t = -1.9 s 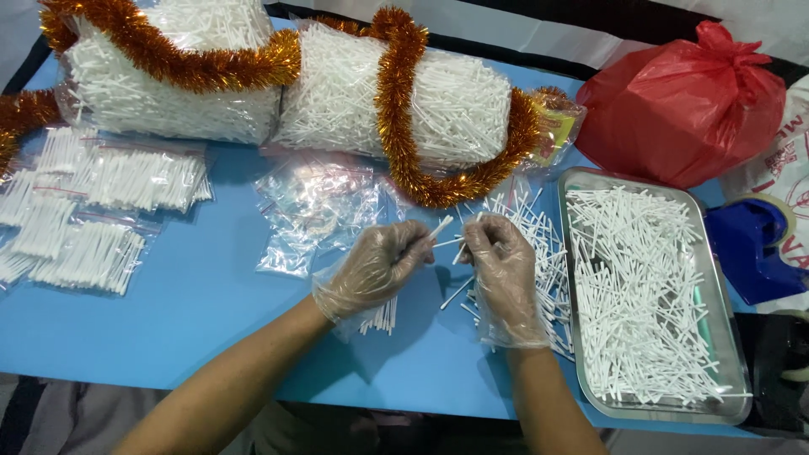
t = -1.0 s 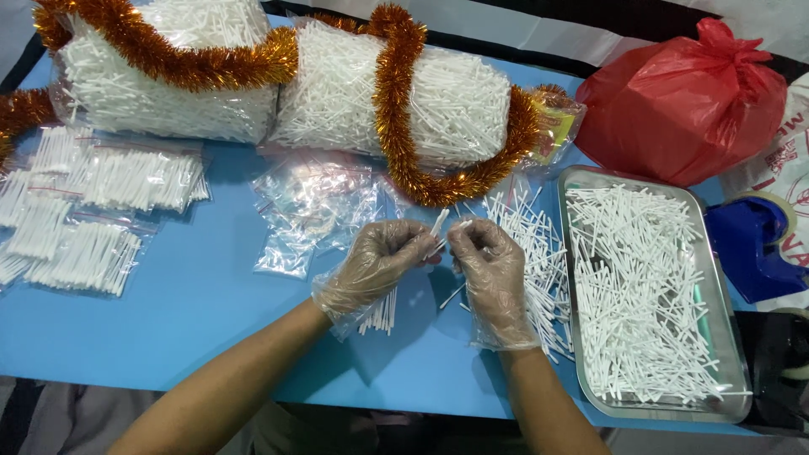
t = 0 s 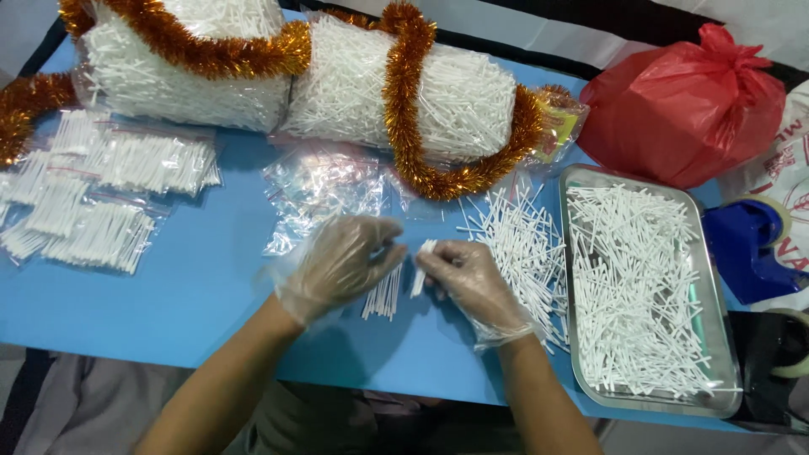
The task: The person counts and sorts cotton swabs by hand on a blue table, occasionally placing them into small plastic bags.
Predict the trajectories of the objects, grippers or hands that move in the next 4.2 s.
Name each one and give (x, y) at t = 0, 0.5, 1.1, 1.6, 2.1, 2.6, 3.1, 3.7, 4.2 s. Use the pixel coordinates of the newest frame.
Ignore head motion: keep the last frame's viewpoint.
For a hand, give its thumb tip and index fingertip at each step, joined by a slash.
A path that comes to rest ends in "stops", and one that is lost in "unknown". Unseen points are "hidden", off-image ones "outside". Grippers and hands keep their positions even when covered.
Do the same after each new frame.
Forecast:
small bunch of white cotton swabs: (422, 267) (387, 287) stops
small clear zip bag: hidden hidden hidden hidden hidden (395, 204) (359, 225) (360, 224) (381, 230)
left hand: (397, 235)/(396, 247) (366, 300)/(358, 293) (373, 313)/(363, 309) (367, 304)/(361, 300) (365, 299)/(362, 298) (358, 293)/(360, 289) (302, 246)/(272, 250) (278, 224)/(284, 225) (359, 227)/(368, 215)
right hand: (413, 258)/(424, 277) (388, 271)/(394, 288) (395, 306)/(397, 318) (414, 290)/(422, 289) (396, 221)/(433, 223) (405, 219)/(412, 209) (378, 235)/(380, 226) (386, 231)/(386, 230) (409, 218)/(395, 233)

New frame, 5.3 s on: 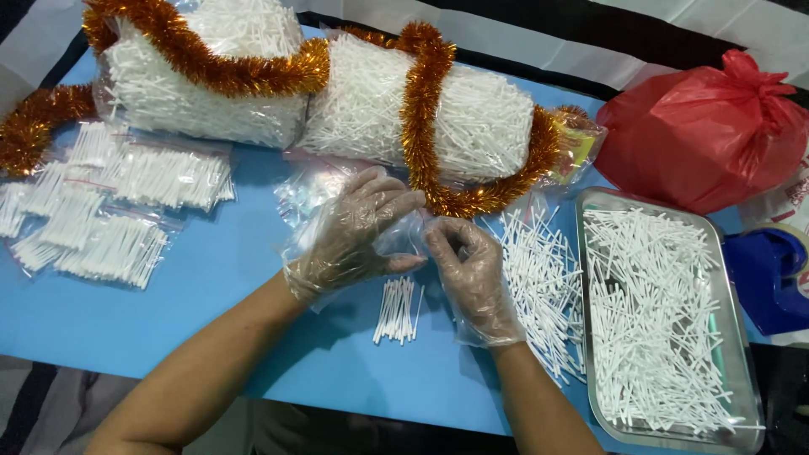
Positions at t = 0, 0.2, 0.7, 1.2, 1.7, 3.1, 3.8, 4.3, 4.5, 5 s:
small bunch of white cotton swabs: (398, 310) (398, 310) (398, 310) (398, 310) (394, 307) (437, 251) (425, 246) (410, 248) (404, 241) (407, 237)
left hand: (426, 263)/(425, 197) (426, 262)/(424, 201) (411, 264)/(417, 218) (417, 250)/(423, 208) (411, 242)/(414, 207) (417, 257)/(424, 216) (418, 260)/(425, 216) (424, 262)/(430, 217) (424, 254)/(423, 210) (419, 239)/(422, 198)
right hand: (422, 229)/(424, 233) (434, 230)/(438, 233) (402, 250)/(399, 239) (426, 251)/(426, 251) (402, 309)/(417, 311) (435, 261)/(436, 270) (429, 249)/(444, 280) (418, 223)/(412, 221) (429, 215)/(426, 210) (424, 243)/(430, 228)

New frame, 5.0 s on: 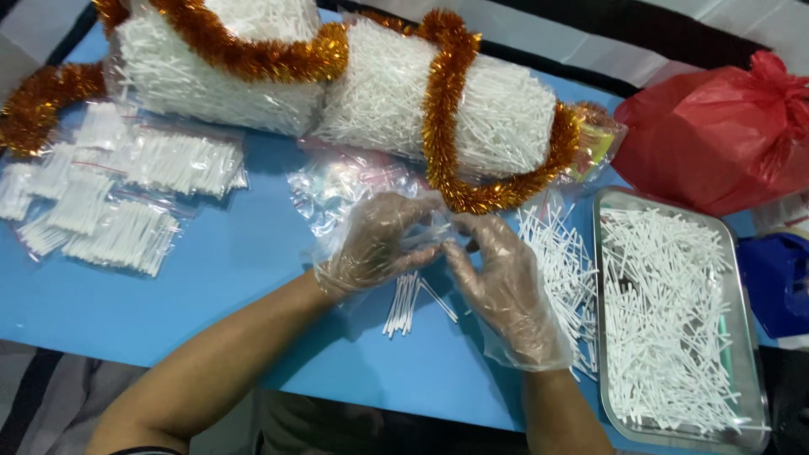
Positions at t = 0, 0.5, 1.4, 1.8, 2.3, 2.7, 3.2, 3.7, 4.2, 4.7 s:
small bunch of white cotton swabs: (426, 235) (411, 227) (423, 284) (468, 248) (452, 252) (444, 247) (429, 237) (423, 229) (419, 223) (424, 237)
small clear zip bag: (426, 233) (414, 225) (414, 224) (426, 239) (432, 254) (432, 246) (426, 236) (422, 227) (419, 221) (423, 234)
left hand: (438, 237)/(444, 196) (434, 238)/(427, 195) (437, 236)/(426, 208) (438, 253)/(444, 208) (442, 270)/(453, 224) (446, 262)/(450, 216) (437, 240)/(437, 206) (440, 234)/(432, 201) (427, 233)/(436, 205) (441, 253)/(447, 216)
right hand: (447, 242)/(452, 227) (377, 310)/(436, 305) (422, 295)/(432, 303) (466, 262)/(459, 265) (451, 249)/(455, 247) (457, 252)/(455, 242) (465, 237)/(464, 234) (429, 299)/(417, 311) (422, 303)/(421, 307) (476, 259)/(472, 267)

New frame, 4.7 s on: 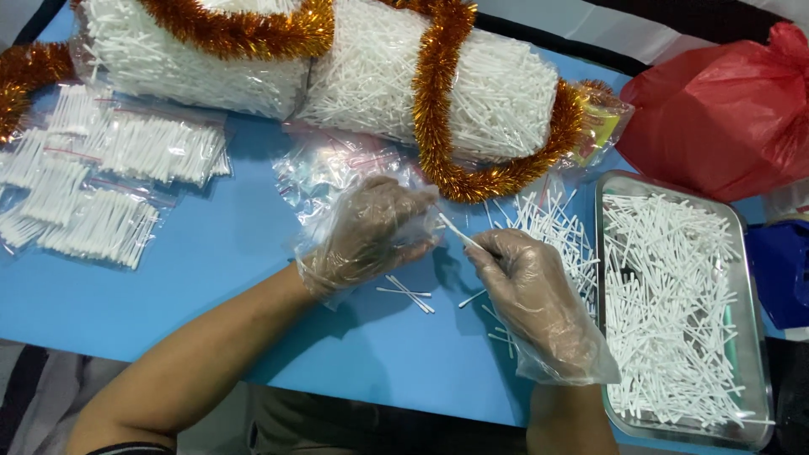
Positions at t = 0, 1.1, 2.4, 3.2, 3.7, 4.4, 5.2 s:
small bunch of white cotton swabs: (415, 222) (415, 209) stops
small clear zip bag: (415, 220) (410, 206) stops
left hand: (434, 240)/(439, 201) (439, 220)/(425, 179) (432, 217)/(424, 175) (427, 210)/(411, 175) (434, 213)/(424, 181) (430, 217)/(423, 176) (431, 218)/(421, 179)
right hand: (470, 247)/(466, 254) (481, 215)/(478, 198) (437, 239)/(444, 237) (421, 278)/(409, 273) (424, 280)/(423, 281) (477, 221)/(470, 220) (435, 278)/(439, 282)

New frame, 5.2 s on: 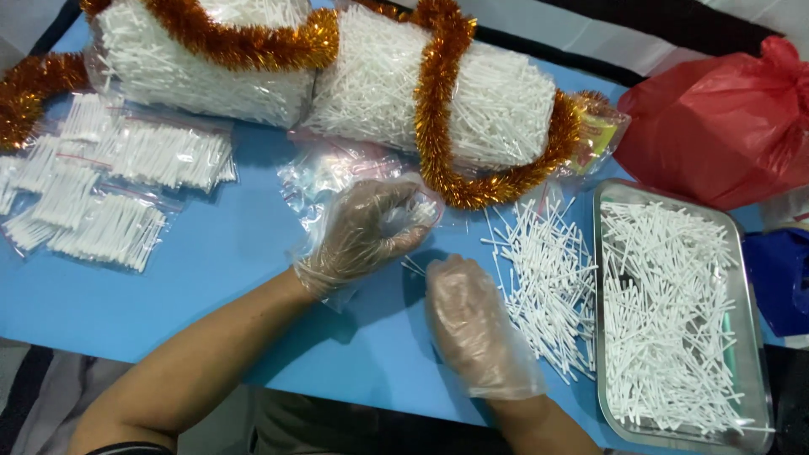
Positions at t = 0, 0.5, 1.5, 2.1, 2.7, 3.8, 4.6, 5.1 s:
small bunch of white cotton swabs: (410, 214) (408, 211) (424, 234) (426, 244) (425, 236) (455, 250) (446, 224) (448, 225)
small clear zip bag: (411, 211) (409, 208) (420, 233) (425, 243) (425, 235) (455, 248) (446, 224) (448, 222)
left hand: (431, 224)/(421, 185) (423, 219)/(413, 184) (427, 256)/(439, 222) (441, 265)/(432, 220) (445, 263)/(437, 214) (450, 257)/(450, 255) (473, 250)/(454, 243) (459, 227)/(447, 240)
right hand: (435, 283)/(438, 288) (440, 292)/(434, 258) (469, 249)/(454, 250) (467, 232)/(458, 220) (451, 232)/(452, 226) (496, 197)/(483, 201) (439, 221)/(442, 218) (454, 219)/(471, 203)

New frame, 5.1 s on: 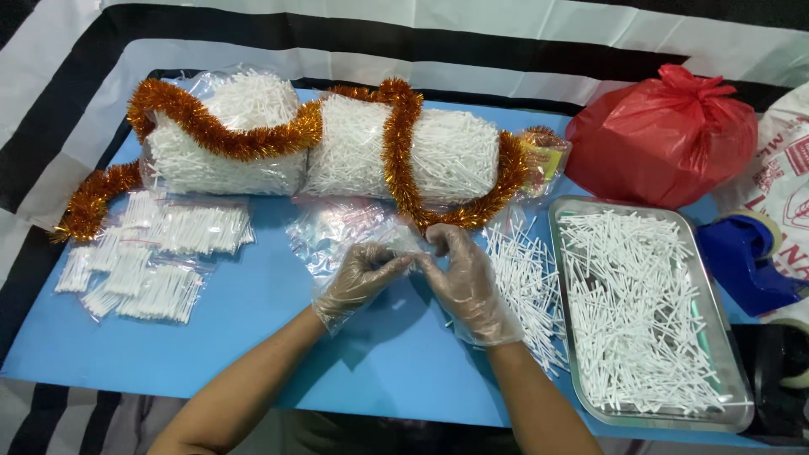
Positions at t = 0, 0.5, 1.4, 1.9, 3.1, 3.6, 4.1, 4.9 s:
small bunch of white cotton swabs: (412, 257) (413, 260) (413, 265) (414, 268) (414, 276) (413, 270) (405, 269) (404, 270)
small clear zip bag: (412, 254) (413, 258) (412, 263) (414, 267) (415, 274) (414, 268) (408, 267) (406, 268)
left hand: (419, 257)/(413, 268) (423, 264)/(423, 266) (431, 270)/(424, 268) (436, 278)/(423, 273) (437, 287)/(418, 299) (431, 279)/(418, 287) (429, 269)/(420, 278) (423, 270)/(417, 275)
right hand: (417, 251)/(428, 237) (415, 253)/(427, 255) (412, 258)/(416, 235) (400, 257)/(413, 253) (425, 237)/(416, 257) (428, 238)/(419, 255) (430, 235)/(426, 259) (417, 251)/(428, 272)

